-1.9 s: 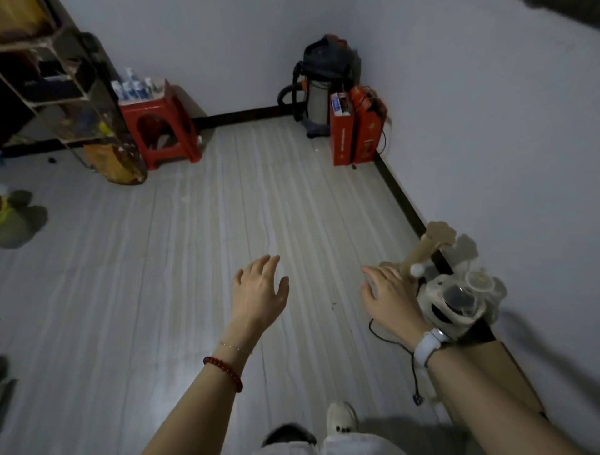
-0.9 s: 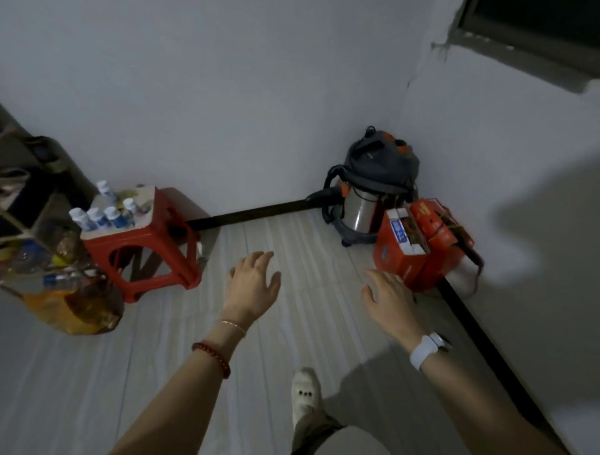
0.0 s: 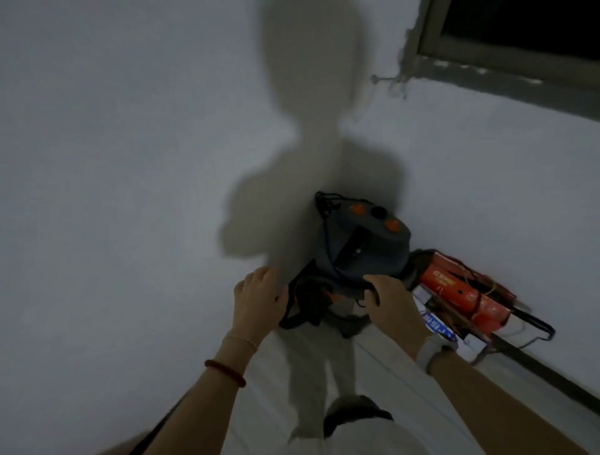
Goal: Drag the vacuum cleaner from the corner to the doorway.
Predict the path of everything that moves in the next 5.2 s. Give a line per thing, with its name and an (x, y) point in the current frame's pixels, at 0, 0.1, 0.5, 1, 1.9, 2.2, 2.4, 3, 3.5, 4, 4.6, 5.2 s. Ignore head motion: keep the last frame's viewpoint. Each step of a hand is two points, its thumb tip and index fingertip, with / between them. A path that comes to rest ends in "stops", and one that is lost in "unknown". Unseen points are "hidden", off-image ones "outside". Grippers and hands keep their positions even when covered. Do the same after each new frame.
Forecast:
grey canister vacuum cleaner: (361, 249) (361, 249) (361, 249) (364, 256) (341, 325) (354, 370) (366, 414) outside outside outside outside hidden
black power cord with plug: (326, 204) (326, 204) (326, 204) (326, 204) (275, 293) (290, 317) (315, 338) outside outside outside hidden hidden
black vacuum hose with orange-collared nozzle: (302, 300) (302, 300) (302, 300) (302, 300) (307, 414) (301, 452) outside outside outside outside outside outside
left hand: (286, 284)/(278, 273) (296, 258)/(292, 250) (321, 221)/(319, 209) (337, 223)/(337, 207) (315, 312)/(319, 295) (329, 355)/(330, 339) (344, 391)/(349, 372) outside outside outside outside unknown
right hand: (367, 291)/(367, 276) (370, 270)/(372, 258) (366, 235)/(375, 231) (346, 236)/(366, 236) (332, 333)/(355, 328) (341, 385)/(368, 383) (350, 432)/(383, 437) outside outside outside unknown

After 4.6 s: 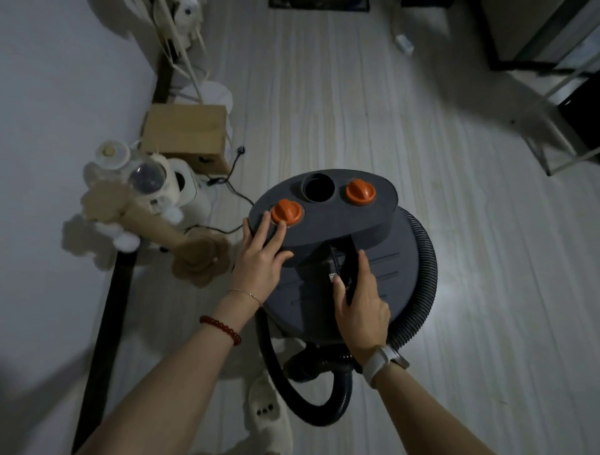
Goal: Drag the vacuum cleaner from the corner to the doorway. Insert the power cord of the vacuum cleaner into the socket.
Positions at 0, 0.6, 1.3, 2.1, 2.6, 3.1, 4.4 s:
grey canister vacuum cleaner: (336, 253) (327, 108) outside outside outside stops
black vacuum hose with orange-collared nozzle: (333, 366) (311, 122) outside outside outside outside outside
left hand: (291, 250)/(281, 226) (287, 65)/(285, 41) outside outside outside outside outside
right hand: (333, 276)/(359, 246) (319, 71)/(341, 53) outside outside outside outside outside

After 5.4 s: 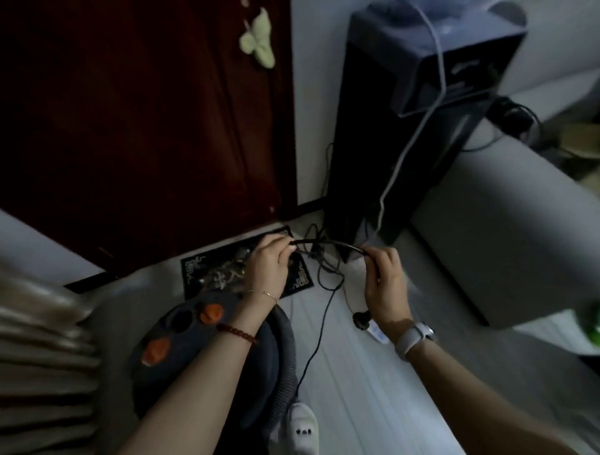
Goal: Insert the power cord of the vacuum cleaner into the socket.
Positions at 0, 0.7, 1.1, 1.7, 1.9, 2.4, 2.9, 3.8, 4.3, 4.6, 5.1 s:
black power cord with plug: (326, 246) (436, 332) (381, 333) (366, 310) (367, 314) (367, 309) (364, 311) (354, 320) (354, 316) (353, 326) (361, 336)
left hand: (289, 244)/(290, 237) (435, 335)/(431, 342) (373, 342)/(370, 347) (363, 322)/(360, 322) (367, 320)/(362, 319) (361, 320)/(359, 317) (358, 322)/(355, 319) (346, 325)/(346, 324) (346, 319)/(345, 318) (348, 329)/(343, 330) (353, 340)/(351, 340)
right hand: (366, 257)/(361, 248) (497, 332)/(487, 329) (445, 327)/(443, 331) (383, 315)/(380, 315) (384, 327)/(383, 325) (388, 323)/(383, 320) (385, 324)/(382, 323) (382, 334)/(379, 332) (378, 336)/(378, 335) (378, 338)/(378, 337) (388, 350)/(386, 347)

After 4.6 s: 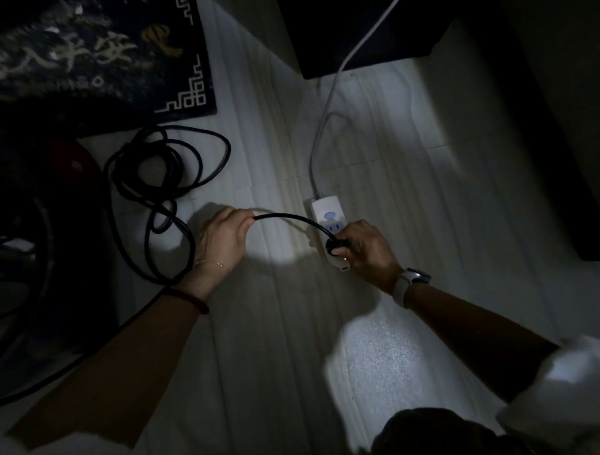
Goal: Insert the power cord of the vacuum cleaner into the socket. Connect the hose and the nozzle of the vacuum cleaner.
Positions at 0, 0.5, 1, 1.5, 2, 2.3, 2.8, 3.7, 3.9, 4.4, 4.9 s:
grey canister vacuum cleaner: (36, 253) (36, 253) (36, 253) (36, 253) (36, 253) (36, 253) outside outside outside outside hidden
black power cord with plug: (291, 217) (301, 243) (310, 242) outside stops
white power strip: (333, 231) (343, 252) (350, 232) stops
left hand: (252, 214)/(251, 217) (259, 243)/(258, 242) (270, 251)/(267, 238) unknown
right hand: (334, 250)/(335, 247) (352, 279)/(348, 272) (361, 257)/(361, 228) unknown

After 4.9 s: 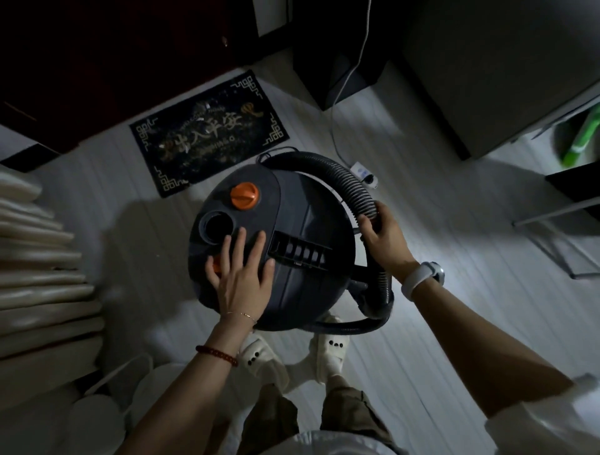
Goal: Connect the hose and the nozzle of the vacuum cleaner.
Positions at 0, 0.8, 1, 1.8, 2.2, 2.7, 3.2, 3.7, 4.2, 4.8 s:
black vacuum hose with orange-collared nozzle: (373, 235) (270, 254) (278, 277) (311, 347) (303, 359) (343, 384) (423, 376) outside (410, 405) (252, 374)
left hand: (271, 260)/(262, 235) (231, 278)/(228, 239) (218, 310)/(214, 271) outside/(281, 411) outside outside outside unknown
right hand: (358, 213)/(359, 204) (247, 281)/(257, 244) (272, 317)/(281, 273) (361, 403)/(343, 358) (343, 418)/(332, 366) outside/(346, 431) outside unknown

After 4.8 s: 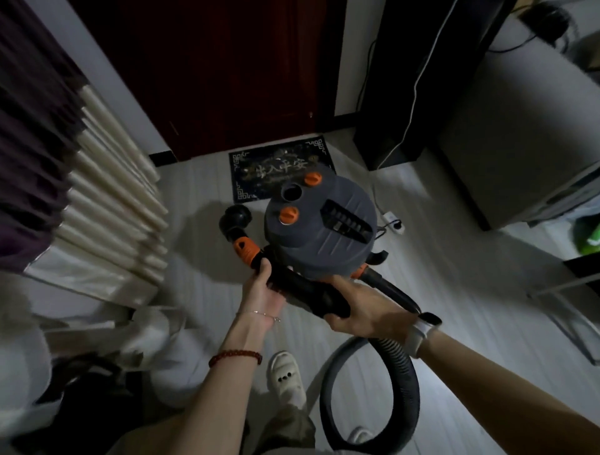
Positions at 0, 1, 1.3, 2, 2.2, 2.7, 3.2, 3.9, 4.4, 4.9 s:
grey canister vacuum cleaner: (321, 225) (322, 225) (324, 223) (355, 195) (361, 185) (363, 189) (382, 169) stops
black vacuum hose with orange-collared nozzle: (291, 280) (245, 202) (265, 200) (305, 174) (310, 162) (304, 144) (338, 137) (345, 138) (347, 131) (351, 131)
left hand: (268, 258)/(279, 256) (250, 197)/(250, 202) (270, 193)/(269, 197) (309, 170)/(310, 173) (316, 158)/(315, 162) (310, 142)/(310, 144) (345, 133)/(343, 132) (350, 139)/(343, 127) (351, 131)/(346, 123) (356, 132)/(350, 126)
right hand: (325, 315)/(314, 276) (330, 212)/(340, 201) (336, 207)/(338, 195) (378, 167)/(373, 150) (358, 177)/(379, 161) (334, 186)/(369, 172) (364, 167)/(395, 150) (390, 161)/(399, 170) (395, 158)/(400, 171) (392, 122)/(403, 137)

